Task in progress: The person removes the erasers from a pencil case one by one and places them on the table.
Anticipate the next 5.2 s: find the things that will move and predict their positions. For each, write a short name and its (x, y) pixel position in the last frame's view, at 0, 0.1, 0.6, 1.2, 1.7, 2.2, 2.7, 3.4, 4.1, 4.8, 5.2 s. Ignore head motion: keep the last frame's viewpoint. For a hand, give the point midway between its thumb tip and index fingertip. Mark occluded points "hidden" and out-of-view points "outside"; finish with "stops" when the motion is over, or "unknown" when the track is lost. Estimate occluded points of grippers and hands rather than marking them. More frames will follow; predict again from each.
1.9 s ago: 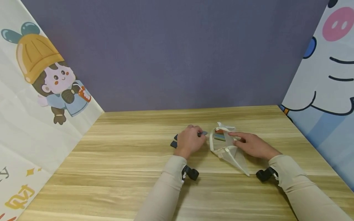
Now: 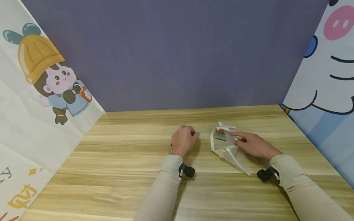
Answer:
left hand: (198, 134) (198, 133) (195, 133) (194, 135) (196, 135) (204, 136) (209, 139) (216, 139) (221, 134) stops

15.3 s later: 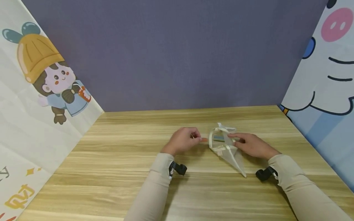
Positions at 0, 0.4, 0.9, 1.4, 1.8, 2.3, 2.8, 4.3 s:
orange eraser: (204, 140) (199, 139) (196, 141) (195, 142) (194, 142) stops
left hand: (203, 141) (199, 140) (195, 140) (194, 141) (194, 142) (193, 143) (194, 144) (197, 140)

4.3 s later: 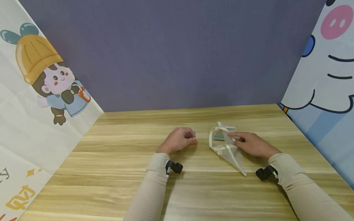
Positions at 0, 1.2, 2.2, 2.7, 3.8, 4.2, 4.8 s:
left hand: (197, 140) (210, 139) (219, 139) (220, 138) (220, 142) stops

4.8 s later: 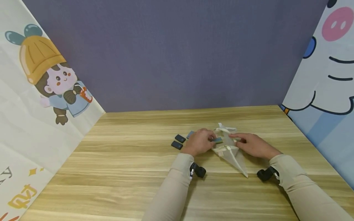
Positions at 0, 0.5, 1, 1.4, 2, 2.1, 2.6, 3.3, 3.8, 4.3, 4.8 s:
light blue eraser: (217, 140) (217, 140) (217, 140) (216, 140) (216, 139) (216, 139) (215, 138) (215, 139) (214, 138) (211, 140) (207, 140)

